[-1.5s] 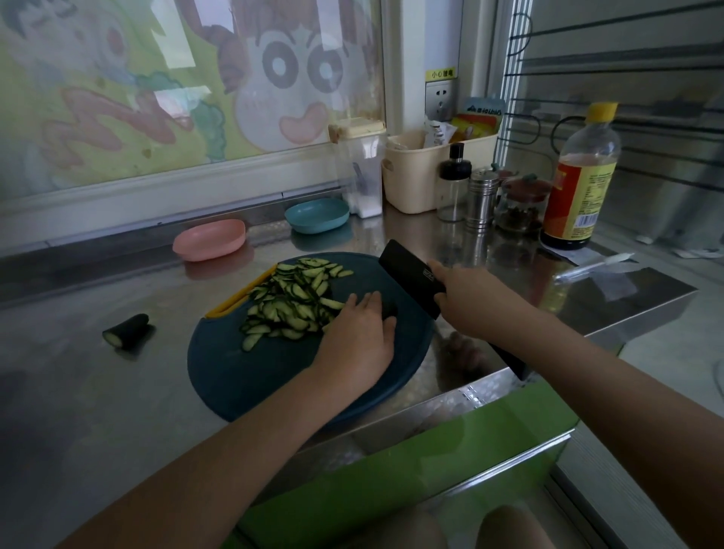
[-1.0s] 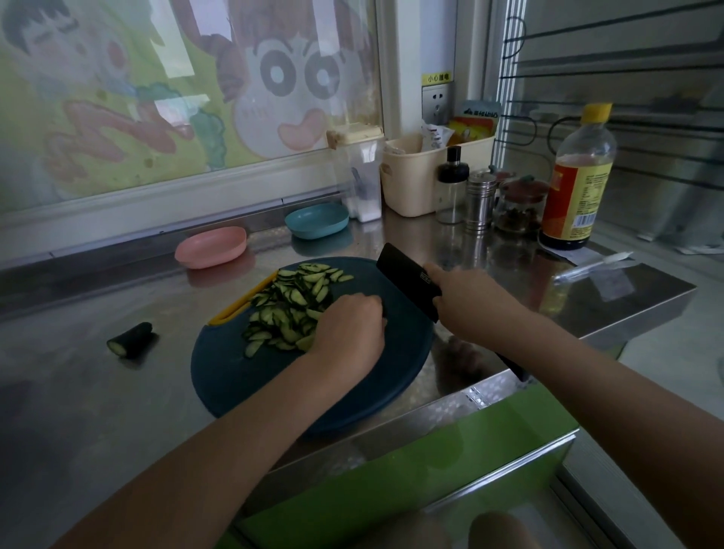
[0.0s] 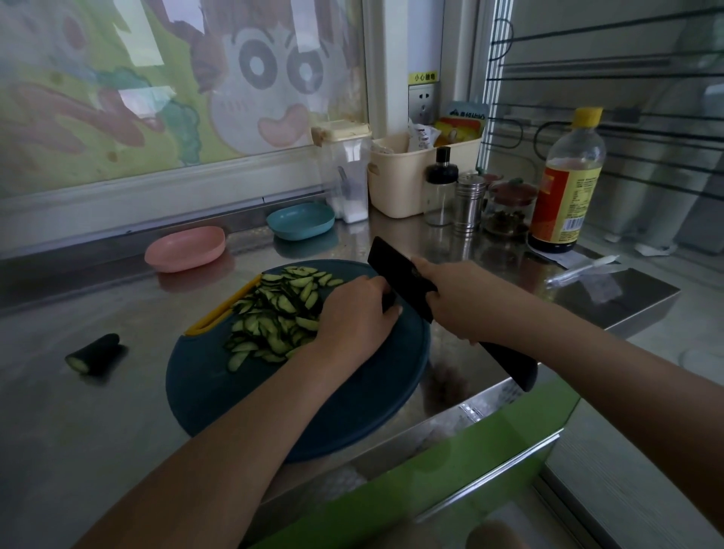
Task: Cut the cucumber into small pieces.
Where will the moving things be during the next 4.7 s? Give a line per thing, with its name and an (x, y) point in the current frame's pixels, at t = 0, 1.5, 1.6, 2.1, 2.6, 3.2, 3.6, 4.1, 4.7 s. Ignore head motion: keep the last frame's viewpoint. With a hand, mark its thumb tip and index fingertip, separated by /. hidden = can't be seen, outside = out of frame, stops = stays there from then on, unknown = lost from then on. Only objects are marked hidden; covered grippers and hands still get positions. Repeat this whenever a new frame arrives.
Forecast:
black kitchen knife: (415, 289) (412, 289) (411, 289) (403, 292) (410, 297) (411, 294) (400, 300) (409, 294) (408, 294)
left hand: (400, 299)/(391, 285) (393, 297)/(396, 291) (394, 296)/(395, 290) (393, 296)/(392, 293) (391, 299)/(393, 294) (392, 295)/(391, 292) (390, 296)/(389, 299) (391, 295)/(391, 294) (392, 297)/(387, 302)
right hand: (432, 290)/(407, 266) (430, 291)/(405, 265) (431, 289)/(406, 266) (417, 296)/(400, 276) (424, 303)/(404, 282) (427, 294)/(403, 274) (413, 301)/(398, 281) (422, 296)/(406, 278) (423, 294)/(406, 284)

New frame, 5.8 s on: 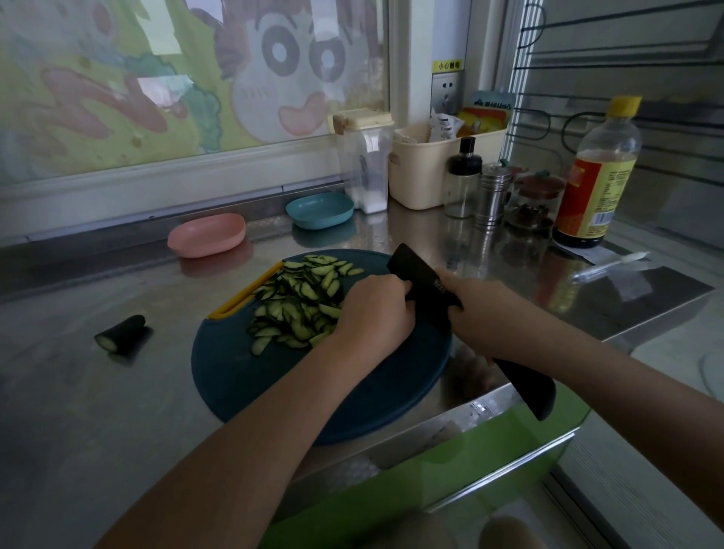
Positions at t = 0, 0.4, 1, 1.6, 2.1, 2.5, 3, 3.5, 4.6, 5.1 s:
left hand: (411, 290)/(413, 281) (413, 291)/(412, 284) (413, 290)/(410, 287) (411, 287)/(409, 293) (410, 291)/(412, 290) (409, 290)/(411, 291) (409, 290)/(407, 297) (408, 293)/(408, 291) (413, 295)/(409, 297) (400, 299)/(412, 301)
right hand: (451, 302)/(427, 270) (459, 294)/(432, 270) (461, 290)/(430, 261) (448, 297)/(428, 274) (450, 304)/(427, 275) (453, 295)/(428, 267) (453, 296)/(429, 276) (438, 306)/(419, 273) (448, 298)/(424, 273) (442, 313)/(423, 280)

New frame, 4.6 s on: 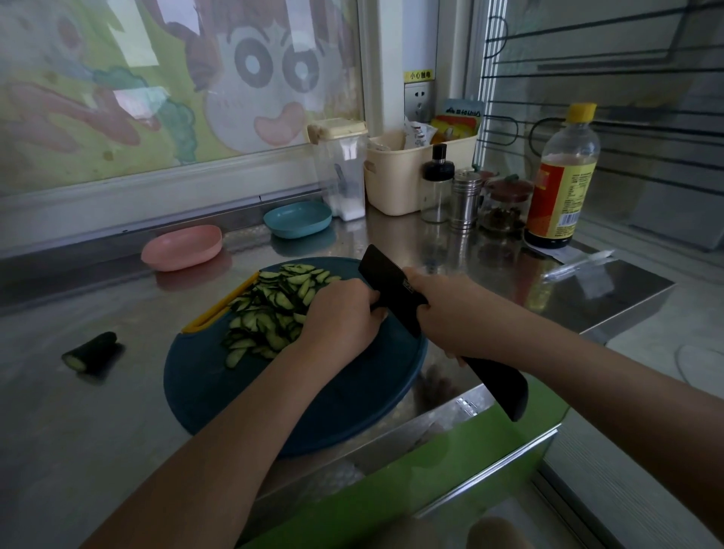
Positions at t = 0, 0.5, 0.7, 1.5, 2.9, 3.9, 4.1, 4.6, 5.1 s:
black kitchen knife: (406, 303) (400, 311) (403, 311) (408, 306) (407, 306) (404, 306) (405, 308) (394, 310) (403, 319)
left hand: (387, 300)/(385, 303) (375, 305)/(387, 306) (377, 305)/(388, 305) (376, 305)/(383, 309) (382, 307)/(389, 305) (376, 310)/(383, 312) (376, 310)/(386, 310) (374, 306)/(378, 319) (377, 310)/(390, 306)
right hand: (420, 303)/(397, 279) (416, 317)/(397, 286) (418, 311)/(396, 284) (423, 307)/(398, 278) (421, 311)/(399, 291) (421, 310)/(401, 291) (420, 311)/(402, 294) (405, 313)/(390, 294) (420, 323)/(398, 293)

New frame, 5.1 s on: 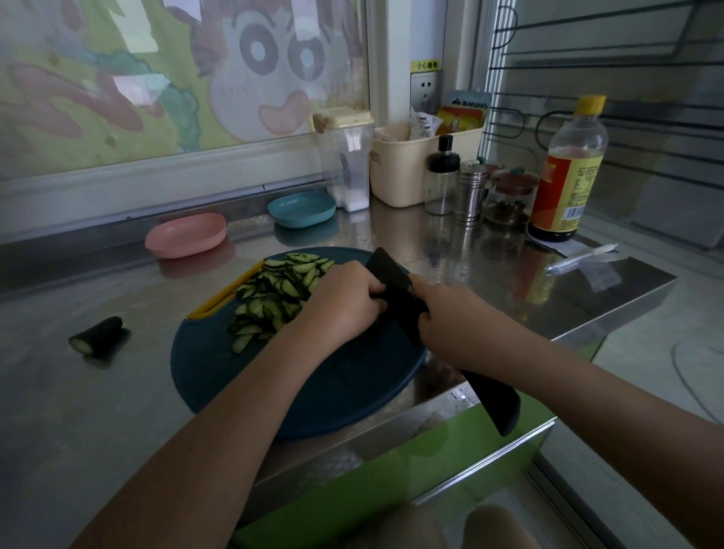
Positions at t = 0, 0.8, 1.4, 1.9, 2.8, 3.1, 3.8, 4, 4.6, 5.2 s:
black kitchen knife: (408, 308) (413, 300) (398, 301) (413, 299) (401, 300) (398, 304) (410, 300) (408, 301) (392, 305) (404, 300)
left hand: (383, 299)/(395, 296) (383, 300)/(387, 306) (383, 297)/(386, 304) (381, 302)/(393, 306) (382, 303)/(374, 317) (382, 303)/(384, 310) (384, 306)/(386, 303) (383, 306)/(383, 306) (377, 302)/(379, 306) (381, 311)/(384, 293)
right hand: (425, 312)/(404, 282) (433, 301)/(406, 285) (410, 303)/(395, 282) (433, 306)/(409, 281) (415, 305)/(404, 284) (410, 310)/(395, 285) (429, 305)/(403, 282) (426, 306)/(402, 284) (399, 314)/(391, 287) (420, 306)/(401, 287)

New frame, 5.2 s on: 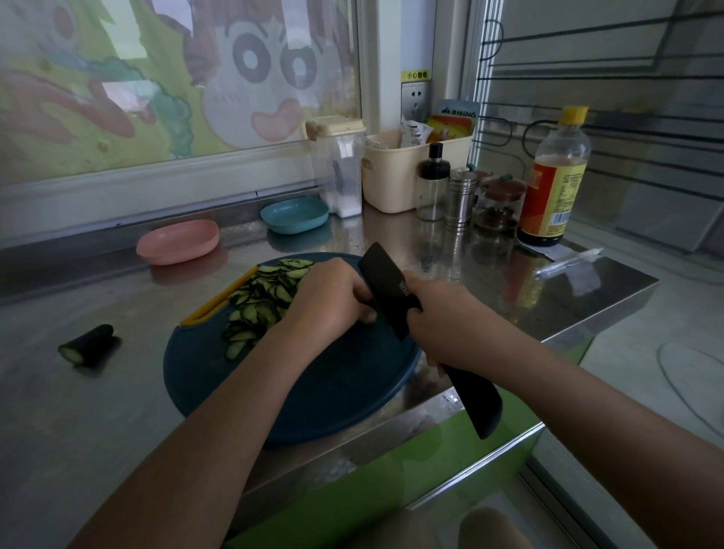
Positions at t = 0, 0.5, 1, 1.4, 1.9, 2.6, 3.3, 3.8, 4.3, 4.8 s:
black kitchen knife: (397, 304) (396, 305) (388, 304) (385, 309) (391, 306) (382, 304) (393, 307) (387, 309) (380, 306) (378, 309)
left hand: (374, 316)/(378, 298) (376, 313)/(375, 300) (374, 313)/(368, 308) (369, 311)/(371, 303) (374, 320)/(377, 305) (369, 309)/(365, 308) (368, 315)/(374, 303) (367, 317)/(374, 305) (360, 307)/(361, 308) (367, 313)/(371, 304)
right hand: (412, 310)/(394, 291) (413, 311)/(391, 290) (402, 312)/(390, 296) (396, 320)/(385, 294) (409, 314)/(392, 288) (393, 313)/(383, 289) (409, 313)/(392, 292) (401, 317)/(385, 290) (390, 318)/(382, 281) (385, 324)/(380, 290)

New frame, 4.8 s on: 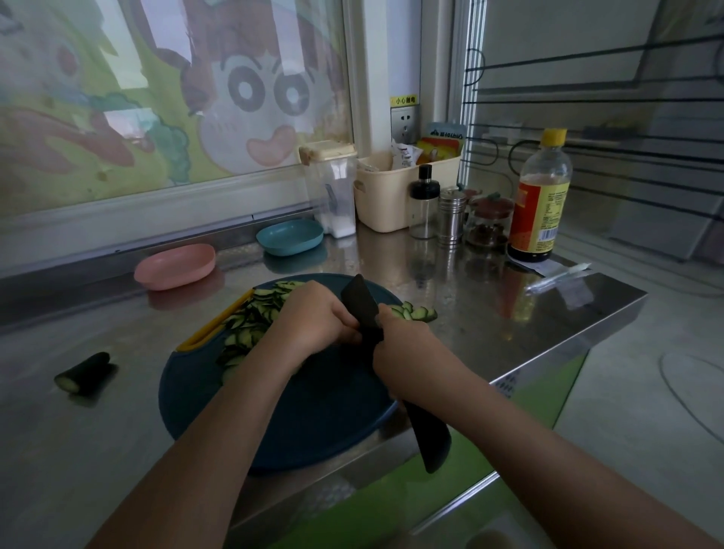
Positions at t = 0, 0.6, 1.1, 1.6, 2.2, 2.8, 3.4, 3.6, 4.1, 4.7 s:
black kitchen knife: (371, 331) (385, 338) (379, 334) (378, 338) (409, 317) (395, 274) (383, 276) (387, 280) (432, 243) (431, 242)
dark green cucumber piece: (359, 329) (358, 338) (355, 349) (356, 351) (357, 348) hidden hidden hidden hidden hidden
small bunch of cucumber slices: (411, 312) (411, 312) (411, 312) (411, 312) (411, 312) (411, 312) (411, 312) (411, 312) (412, 321) (378, 304)
left hand: (360, 334)/(364, 325) (359, 336)/(357, 335) (358, 337)/(352, 354) (358, 339)/(349, 354) (367, 328)/(347, 350) (367, 330)/(352, 304) (393, 329)/(373, 251) (369, 327)/(328, 269) (429, 354)/(429, 302) (377, 299)/(377, 279)
right hand: (378, 346)/(373, 311) (400, 343)/(378, 316) (394, 338)/(375, 304) (388, 346)/(375, 308) (425, 322)/(400, 287) (414, 286)/(416, 260) (408, 286)/(398, 258) (412, 272)/(412, 246) (456, 253)/(476, 232) (456, 256)/(476, 236)

